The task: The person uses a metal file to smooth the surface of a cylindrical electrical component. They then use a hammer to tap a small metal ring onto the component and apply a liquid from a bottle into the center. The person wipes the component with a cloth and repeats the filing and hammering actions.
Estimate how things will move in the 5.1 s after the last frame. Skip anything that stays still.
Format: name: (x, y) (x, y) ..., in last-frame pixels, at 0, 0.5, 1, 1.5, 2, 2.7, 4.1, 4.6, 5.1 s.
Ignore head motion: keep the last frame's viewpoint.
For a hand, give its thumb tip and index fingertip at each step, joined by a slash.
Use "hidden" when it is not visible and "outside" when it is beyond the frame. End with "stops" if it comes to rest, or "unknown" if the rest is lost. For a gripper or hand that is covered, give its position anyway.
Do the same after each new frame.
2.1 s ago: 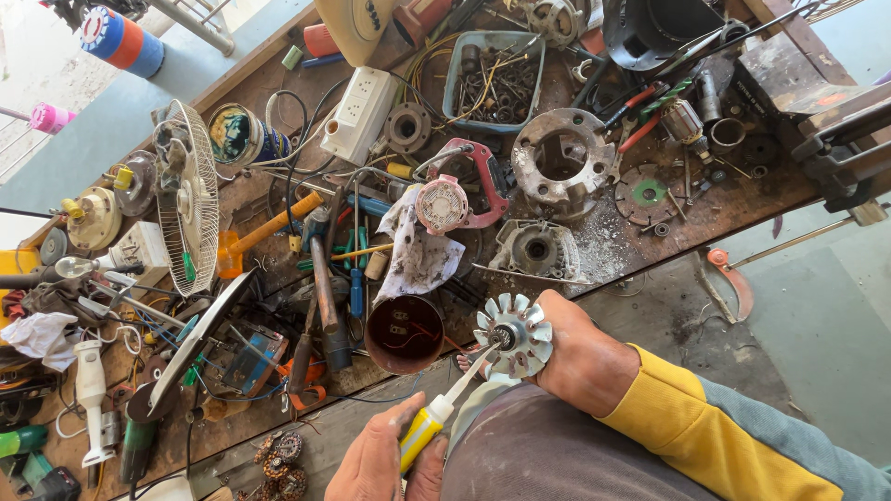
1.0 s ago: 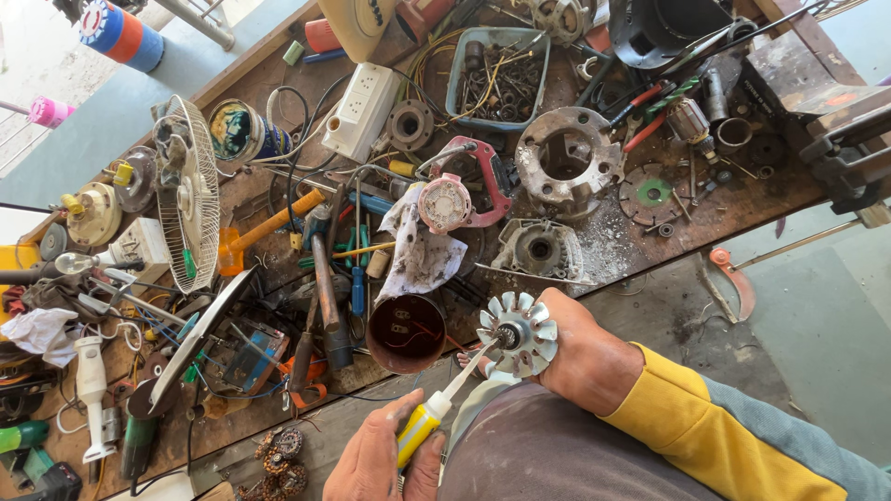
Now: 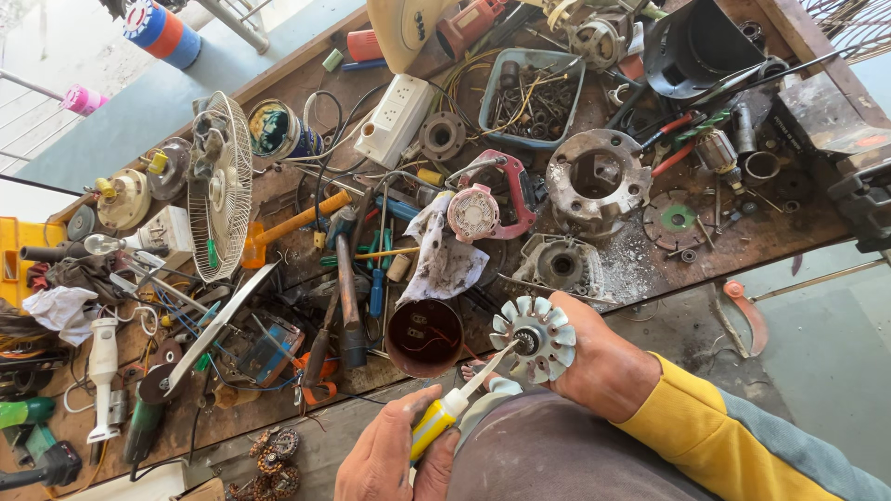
motor armature with fan: (535, 340) (535, 336) (532, 335) (529, 339) (541, 345) (474, 374) (561, 370) (594, 369) (640, 370)
yellow squeeze bottle with white nozzle: (440, 419) (439, 416) (434, 418) (322, 404) (214, 457) (225, 435) hidden hidden hidden
left hand: (450, 428)/(430, 391) (448, 427)/(429, 390) (443, 425)/(421, 389) (333, 414)/(321, 394) (223, 450)/(210, 461) (237, 434)/(222, 446) (500, 396)/(492, 365) (530, 393)/(529, 368) (519, 340)/(512, 300)
right hand: (527, 303)/(512, 307) (523, 298)/(511, 304) (520, 303)/(509, 307) (520, 307)/(508, 311) (536, 316)/(517, 325) (453, 344)/(433, 356) (593, 330)/(574, 344) (623, 328)/(603, 340) (626, 393)/(645, 360)

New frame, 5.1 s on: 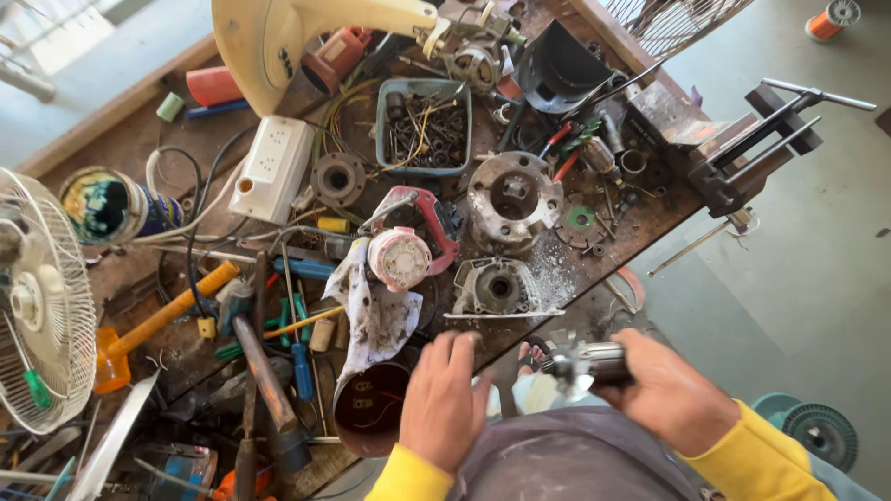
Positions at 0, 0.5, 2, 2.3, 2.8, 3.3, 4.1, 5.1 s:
motor armature with fan: (596, 365) (620, 352) (562, 359) (557, 362) (548, 360) (556, 353) (557, 356) (556, 363)
stained white cloth: (374, 316) (374, 316) (519, 315) (463, 359) (522, 353) (512, 361) (501, 321) (489, 358)
gray metal gear housing: (498, 288) (498, 288) (530, 295) (524, 301) (527, 311) (523, 308) (524, 305) (509, 322)
left hand: (493, 375)/(476, 338) (470, 339)/(468, 340) (519, 308)/(508, 302) (526, 315)/(507, 313) (505, 337)/(510, 330) (503, 340)/(511, 328) (492, 332)/(503, 316) (477, 361)/(474, 340)
right hand: (591, 389)/(597, 354) (630, 329)/(622, 333) (549, 320)/(550, 327) (545, 323)/(552, 326) (545, 327)/(546, 327) (545, 317)/(546, 321) (549, 318)/(553, 321) (549, 326)/(552, 327)

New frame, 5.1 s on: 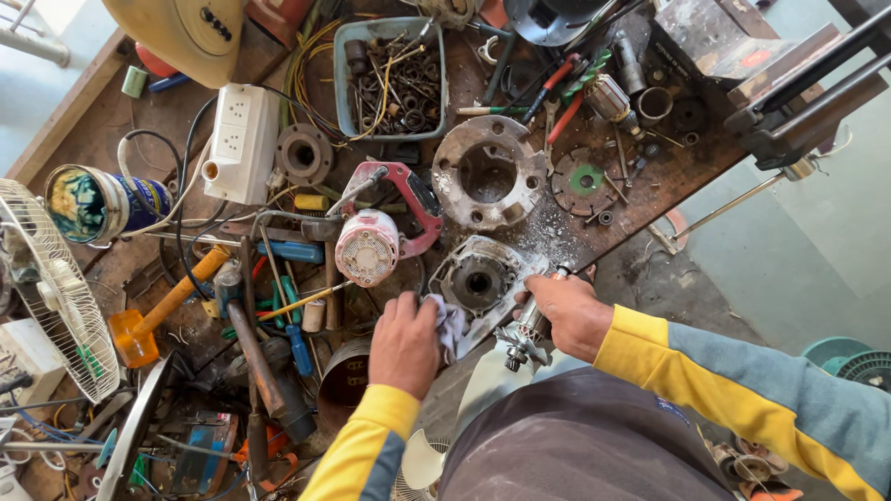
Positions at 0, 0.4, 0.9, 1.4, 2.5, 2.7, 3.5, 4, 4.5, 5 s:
motor armature with fan: (532, 320) (527, 315) stops
stained white cloth: (450, 324) (418, 320) (413, 299) (469, 333) (473, 334) (475, 329) (464, 331) (465, 324) (422, 323) (467, 289)
left hand: (438, 327)/(435, 306) (482, 297)/(475, 282) (486, 292)/(480, 282) (467, 296)/(476, 291) (465, 305)/(478, 296) (463, 310)/(478, 293) (454, 313)/(467, 295) (448, 307)/(459, 289) (414, 330)/(405, 311) (458, 310)/(465, 276)
right hand: (527, 281)/(531, 282) (522, 277)/(524, 278) (521, 277)/(520, 278) (520, 275)/(519, 278) stops

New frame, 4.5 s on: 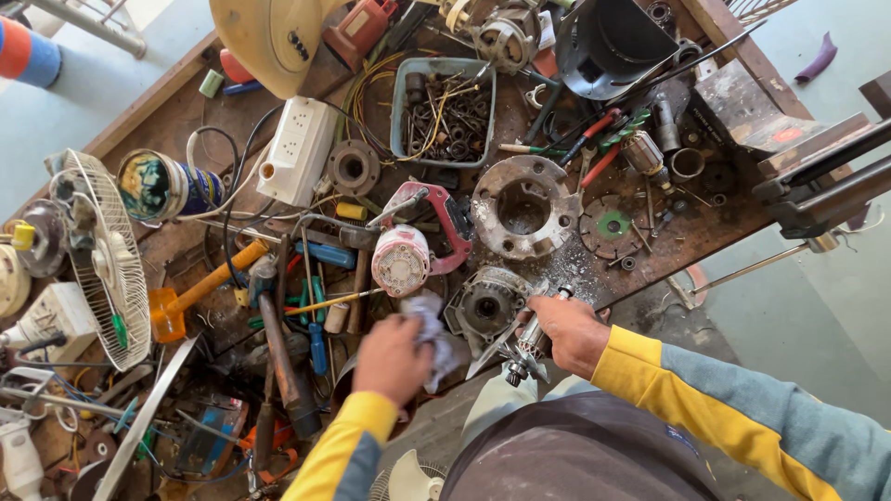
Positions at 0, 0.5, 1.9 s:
stained white cloth: (436, 338) (484, 311) (487, 319)
left hand: (427, 343)/(422, 325) (472, 330)/(484, 298) (491, 306)/(478, 293)

